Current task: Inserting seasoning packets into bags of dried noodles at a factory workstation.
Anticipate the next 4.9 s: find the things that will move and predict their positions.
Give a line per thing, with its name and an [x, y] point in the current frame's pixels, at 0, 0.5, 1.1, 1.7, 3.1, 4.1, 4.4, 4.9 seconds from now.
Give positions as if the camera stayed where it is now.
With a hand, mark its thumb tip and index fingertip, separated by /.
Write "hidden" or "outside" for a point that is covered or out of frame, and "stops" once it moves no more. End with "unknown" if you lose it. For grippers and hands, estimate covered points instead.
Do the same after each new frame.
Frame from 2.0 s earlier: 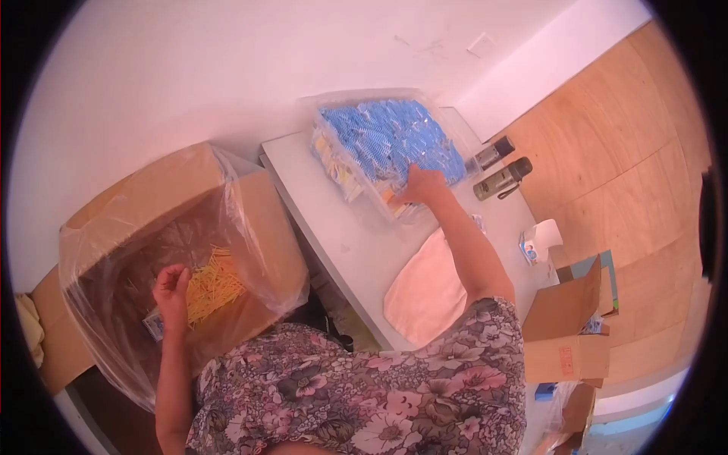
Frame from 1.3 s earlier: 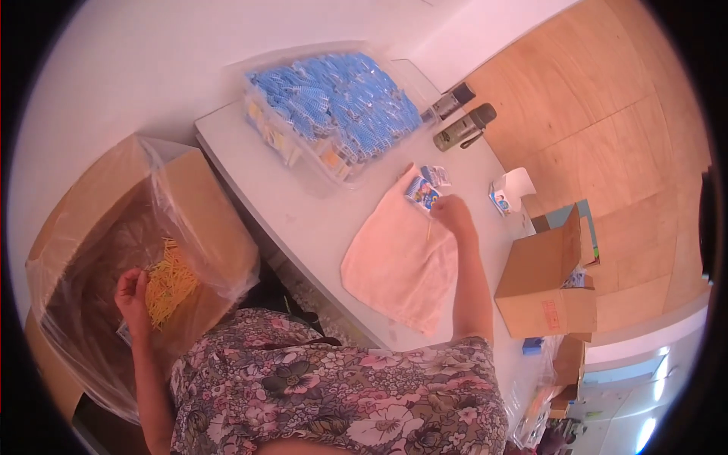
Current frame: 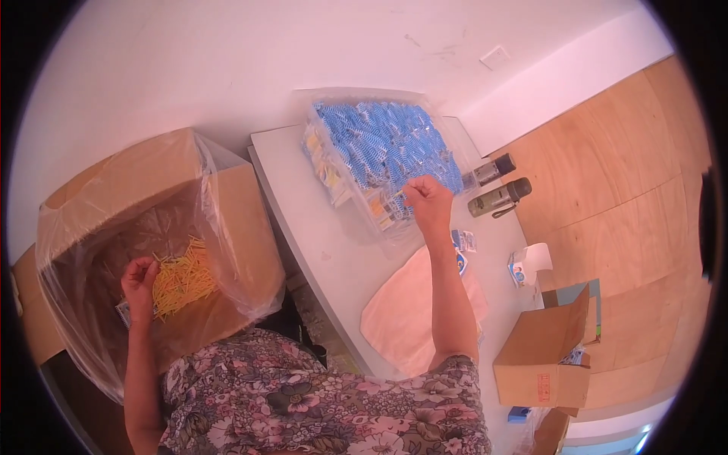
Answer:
blue and white plastic packet: [400, 199] [395, 194] [374, 186] hidden [365, 200] [370, 197] [363, 215] [358, 212]
left hand: [153, 265]/[152, 262] [156, 265]/[154, 262] [155, 268]/[153, 263] [147, 260]/[146, 257] [137, 315]/[128, 291] stops
right hand: [406, 187]/[407, 185] [408, 189]/[408, 185] [396, 194]/[393, 193] [413, 186]/[415, 182] [372, 211]/[376, 210] [385, 206]/[387, 199] [368, 228]/[368, 205] [363, 223]/[358, 208]

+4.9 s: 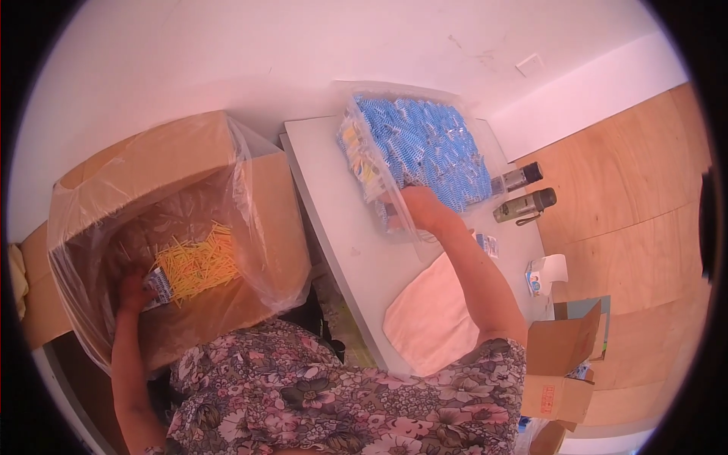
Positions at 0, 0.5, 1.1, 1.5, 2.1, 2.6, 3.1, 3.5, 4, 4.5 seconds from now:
blue and white plastic packet: [394, 212] [421, 210] [422, 216] [422, 216] hidden hidden hidden hidden hidden hidden
blue and white plastic packet: hidden hidden hidden hidden [162, 283] [168, 279] [156, 257] [168, 255] [169, 272] [167, 259]
left hand: [154, 296]/[144, 276] [152, 296]/[142, 275] [153, 293]/[143, 269] [148, 299]/[140, 272] [148, 283]/[146, 276] [148, 269]/[152, 267] [148, 257]/[147, 256] [161, 252]/[158, 250] [152, 273]/[154, 269] [158, 260]/[158, 261]
right hand: [392, 222]/[389, 205] [439, 211]/[424, 205] [435, 195]/[424, 193] [433, 201]/[418, 196] [316, 284]/[309, 285] [207, 275]/[201, 272] [177, 261]/[177, 248] [170, 241]/[177, 235] [188, 273]/[189, 256] [174, 253]/[177, 241]

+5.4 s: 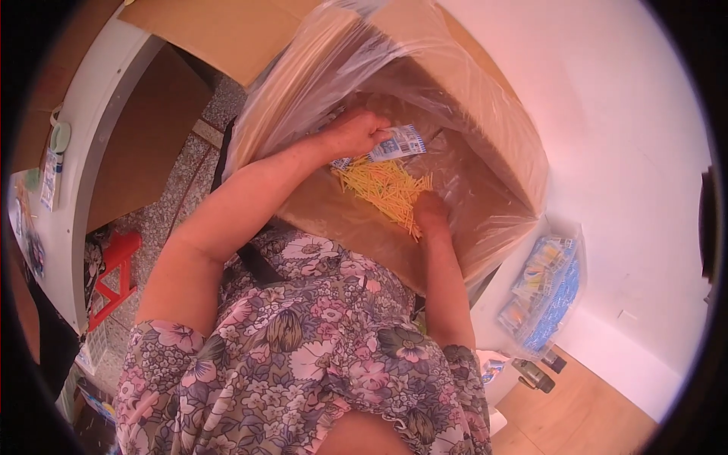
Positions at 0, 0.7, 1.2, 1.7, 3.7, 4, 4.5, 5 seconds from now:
blue and white plastic packet: [397, 143] [411, 203] [409, 211] [413, 207] [417, 194] [416, 206] [405, 202] [402, 217]
bunch of yellow sticks: hidden [422, 163] [427, 178] [420, 173] [419, 160] [423, 173] [409, 179] [417, 185]
left hand: [388, 136]/[379, 135] [410, 200]/[411, 202] [412, 203]/[409, 200] [412, 195]/[414, 193] [414, 182]/[414, 183] [412, 195]/[414, 194] [402, 191]/[410, 192] [398, 209]/[396, 206]
right hand: [421, 200]/[422, 202] [434, 163]/[421, 173] [434, 173]/[423, 171] [438, 180]/[425, 166] [412, 196]/[407, 191] [428, 189]/[420, 190] [414, 162]/[415, 176] [424, 167]/[428, 180]

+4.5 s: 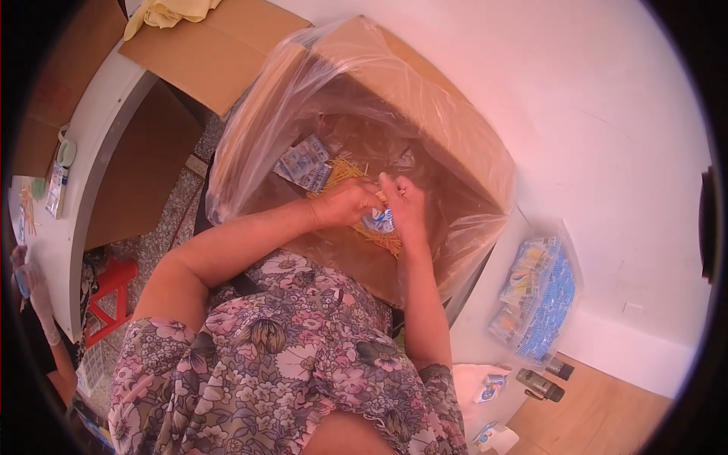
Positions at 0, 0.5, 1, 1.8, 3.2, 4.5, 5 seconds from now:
blue and white plastic packet: [379, 220] [378, 235] [380, 238] [386, 211] [383, 204] [384, 210] [499, 392]
bunch of yellow sticks: [380, 197] [389, 202] [389, 206] [386, 177] hidden hidden hidden
left hand: [373, 208]/[381, 209] [372, 226]/[370, 224] [375, 227]/[376, 225] [382, 210]/[387, 212] [381, 196]/[384, 200] [374, 207]/[374, 206] [356, 172]/[362, 167]
right hand: [383, 180]/[386, 194] [393, 184]/[399, 197] [397, 185]/[402, 199] [380, 215]/[404, 173] [372, 229]/[375, 217] [394, 223]/[403, 212] [502, 391]/[506, 388]

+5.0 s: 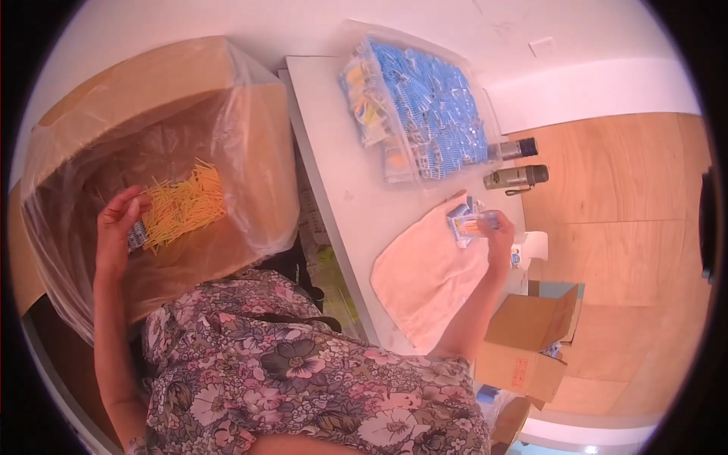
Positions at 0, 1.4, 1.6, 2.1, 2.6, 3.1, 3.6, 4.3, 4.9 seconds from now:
blue and white plastic packet: [474, 225] [459, 228] stops
blue and white plastic packet: hidden [147, 204] [152, 183] [138, 164] [168, 212] [184, 216] [182, 213] [160, 199] [168, 199]
bunch of yellow sticks: hidden hidden hidden hidden [214, 156] [157, 181] [164, 187] [193, 200] [155, 187]
left hand: [135, 203]/[139, 191] [139, 195]/[144, 192] [133, 185]/[138, 188] [124, 173]/[128, 182] [157, 204]/[157, 210] [172, 214]/[174, 212] [169, 211]/[170, 211] [152, 201]/[155, 197] [156, 207]/[160, 203]
right hand: [476, 222]/[478, 216] [157, 190]/[164, 179] [167, 164]/[178, 168] [228, 180]/[229, 163] [214, 166]/[217, 160] [152, 188]/[150, 178] [157, 174]/[170, 178] [175, 181]/[188, 187] [140, 176]/[157, 173]

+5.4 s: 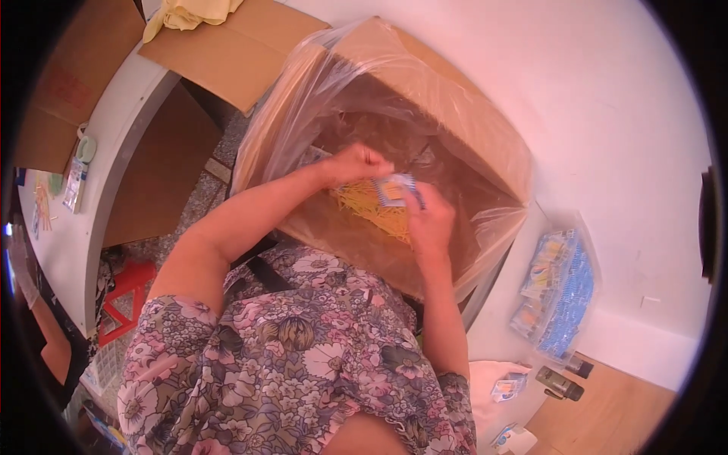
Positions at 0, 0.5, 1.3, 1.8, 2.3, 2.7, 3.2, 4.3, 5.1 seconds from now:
blue and white plastic packet: [397, 190] [543, 363] [510, 382] stops
blue and white plastic packet: hidden hidden [334, 173] [378, 176] [363, 143] [376, 159] [380, 153] [387, 224] [384, 208]
left hand: [385, 173]/[385, 177] [313, 152]/[323, 141] [331, 149]/[334, 149] [382, 167]/[379, 171] [363, 138]/[355, 140] [380, 147]/[372, 153] [377, 147]/[374, 150] [393, 222]/[397, 224] [392, 200]/[394, 200]
right hand: [408, 193]/[415, 188] [547, 377]/[553, 373] [551, 377]/[557, 375] [399, 195]/[408, 184] [360, 175]/[360, 177] [391, 163]/[392, 161] [407, 227]/[414, 220] [403, 199]/[400, 200] [405, 205]/[395, 204]

